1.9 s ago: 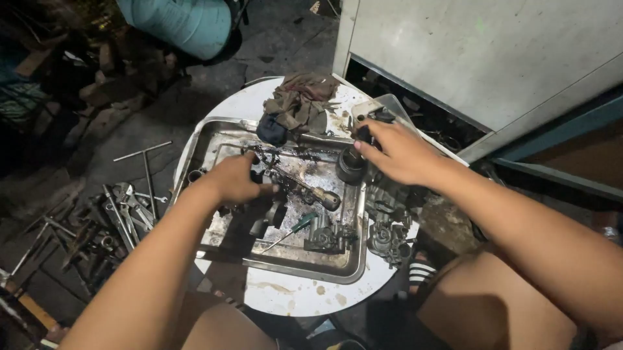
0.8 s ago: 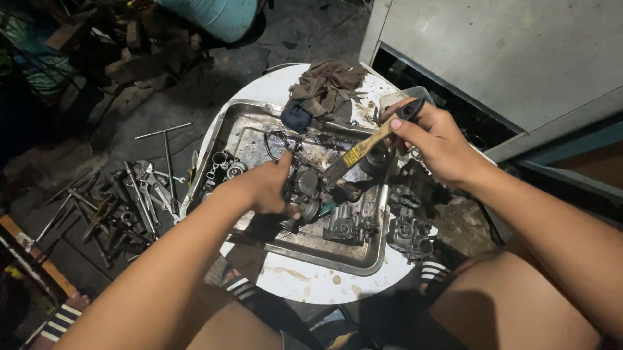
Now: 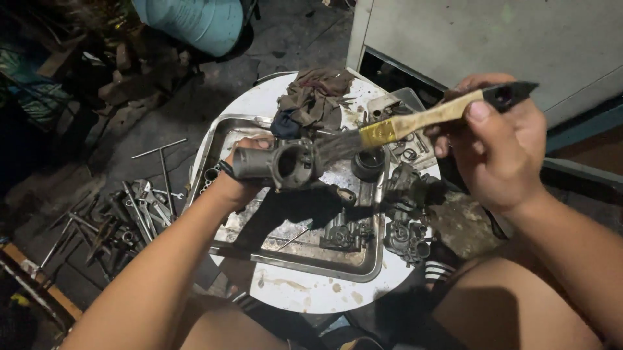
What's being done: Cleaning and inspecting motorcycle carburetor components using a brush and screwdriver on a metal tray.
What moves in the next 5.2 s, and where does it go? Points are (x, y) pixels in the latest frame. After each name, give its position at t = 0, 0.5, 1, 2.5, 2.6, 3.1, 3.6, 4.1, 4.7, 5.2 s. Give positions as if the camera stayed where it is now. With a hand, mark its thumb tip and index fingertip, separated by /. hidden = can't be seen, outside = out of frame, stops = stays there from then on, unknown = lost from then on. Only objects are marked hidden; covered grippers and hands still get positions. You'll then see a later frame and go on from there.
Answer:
wooden-handled paintbrush: (421, 121) (393, 151) (382, 156) (376, 145) (379, 148) (379, 147) (377, 144) (401, 146) (363, 172) (370, 163)
carburetor body with green cap and hose: (282, 163) (292, 166) (289, 165) (295, 155) (296, 156) (296, 157) (295, 155) (310, 158) (317, 168) (324, 164)
left hand: (273, 151)/(265, 160) (277, 152)/(267, 163) (272, 153)/(260, 163) (270, 137)/(277, 153) (271, 140)/(282, 147) (271, 141)/(282, 147) (271, 138)/(277, 151) (297, 147)/(292, 146) (317, 161)/(299, 170) (325, 152)/(299, 158)
right hand: (471, 111)/(456, 100) (424, 151)/(414, 134) (404, 163)/(395, 136) (394, 144)/(382, 129) (398, 148)/(383, 136) (396, 151)/(381, 135) (395, 147)/(380, 130) (425, 140)/(413, 132) (380, 174)/(362, 170) (381, 163)/(362, 159)

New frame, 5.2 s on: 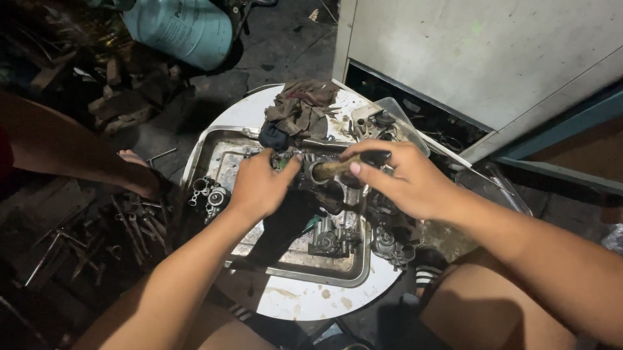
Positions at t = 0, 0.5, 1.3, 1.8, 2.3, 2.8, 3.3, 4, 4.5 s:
wooden-handled paintbrush: (346, 166) (353, 152) (342, 186) (339, 177) (340, 175) (341, 171) (346, 168) (395, 151) (394, 145)
left hand: (307, 158)/(283, 165) (298, 155)/(282, 168) (305, 166)/(278, 165) (302, 165)/(277, 161) (297, 161)/(275, 157) (296, 158)/(269, 149) (298, 156)/(269, 149) (288, 151)/(278, 160) (292, 152)/(278, 159)
right hand: (356, 166)/(339, 162) (362, 144)/(351, 140) (339, 195)/(329, 188) (345, 184)/(334, 176) (346, 179)/(334, 172) (347, 173)/(334, 167) (358, 163)/(347, 158) (413, 138)/(398, 138) (411, 136)/(398, 135)

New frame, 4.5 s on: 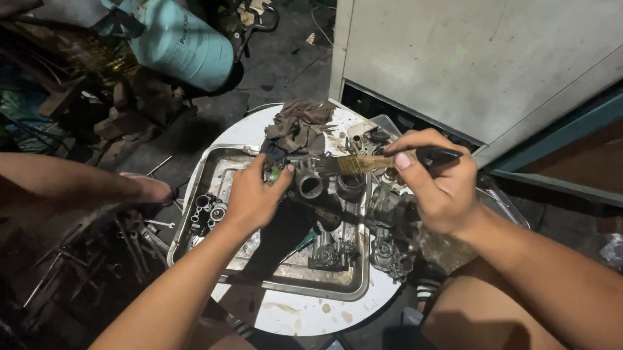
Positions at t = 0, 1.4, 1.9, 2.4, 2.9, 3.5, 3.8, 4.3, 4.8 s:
wooden-handled paintbrush: (386, 161) (385, 153) (384, 161) (409, 134) (364, 176) (365, 176) (365, 169) (361, 191) (364, 191)
carburetor body with green cap and hose: (303, 180) (293, 170) (298, 172) (302, 169) (289, 158) (286, 155) (287, 157) (280, 210) (285, 207)
left hand: (291, 169)/(278, 176) (273, 172)/(279, 164) (284, 169)/(293, 168) (282, 161)/(289, 179) (267, 147)/(282, 167) (261, 151)/(279, 169) (263, 155)/(277, 171) (267, 191)/(257, 202) (269, 176)/(246, 192)
right hand: (401, 153)/(389, 152) (409, 143)/(400, 139) (399, 145)/(388, 146) (438, 120)/(427, 119) (366, 177)/(361, 182) (367, 182)/(368, 185) (367, 177)/(367, 177) (367, 190)/(363, 189) (370, 194)/(354, 191)

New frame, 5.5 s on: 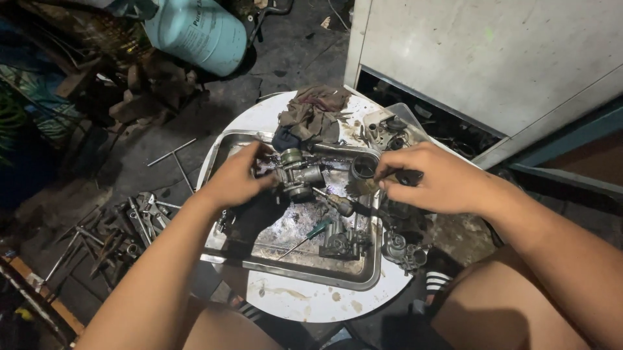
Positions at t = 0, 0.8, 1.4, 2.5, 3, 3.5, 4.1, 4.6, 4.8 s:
wooden-handled paintbrush: (380, 183) (379, 179) (352, 177) (349, 173) (347, 173) (349, 174) (360, 162) (356, 151) (358, 165)
carburetor body with green cap and hose: (297, 178) (301, 180) (298, 188) (308, 187) stops
left hand: (276, 179)/(270, 153) (282, 200)/(278, 163) (292, 211)/(292, 169) (313, 206)/(304, 166) stops
right hand: (391, 184)/(379, 187) (387, 180)/(380, 182) (363, 172)/(357, 167) (354, 167)/(352, 167) (352, 168)/(346, 170) (354, 167)/(347, 167) (366, 152)/(359, 153) (363, 149)/(366, 151) (360, 157)/(364, 162)

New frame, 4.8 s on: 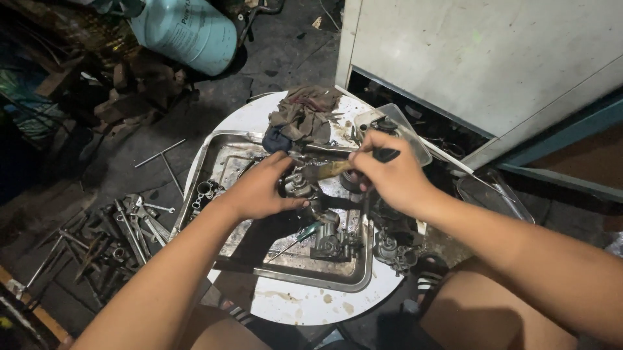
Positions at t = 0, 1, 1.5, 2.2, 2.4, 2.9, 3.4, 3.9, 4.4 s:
wooden-handled paintbrush: (348, 165) (354, 161) (339, 178) (347, 169) (337, 181) (369, 147) (372, 148) (377, 140) (347, 158)
left hand: (303, 207)/(295, 168) (303, 206)/(294, 168) (295, 208)/(293, 170) (296, 208)/(292, 169) (299, 209)/(295, 168) (296, 209)/(292, 168) (292, 209)/(291, 169) (302, 200)/(288, 165) (272, 183)/(287, 158)
right hand: (349, 157)/(353, 163) (358, 150)/(362, 157) (347, 180)/(350, 183) (353, 175)/(358, 173) (343, 187)/(347, 186) (378, 146)/(377, 141) (368, 150)/(371, 152) (382, 123)/(382, 128) (348, 146)/(344, 144)

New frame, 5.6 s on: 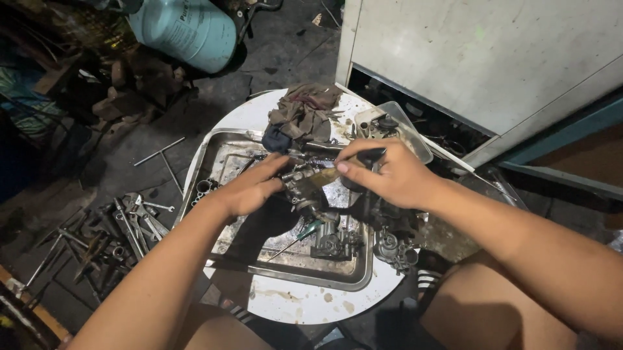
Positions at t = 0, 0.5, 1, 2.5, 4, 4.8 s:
wooden-handled paintbrush: (337, 172) (342, 168) (393, 129) (362, 147) (354, 170) (355, 172)
carburetor body with green cap and hose: (302, 187) (302, 188) (306, 184) (271, 177) stops
round black cup: (352, 180) (352, 180) (352, 180) (358, 167) (332, 175) (334, 175)
left hand: (281, 185)/(287, 159) (284, 198)/(289, 161) (307, 202)/(293, 162) (358, 189)/(351, 150) (339, 201)/(322, 159) (341, 201)/(326, 156)
right hand: (339, 167)/(334, 161) (346, 158)/(338, 154) (398, 107)/(397, 116) (377, 150)/(372, 143) (350, 168)/(345, 171) (353, 172)/(349, 180)

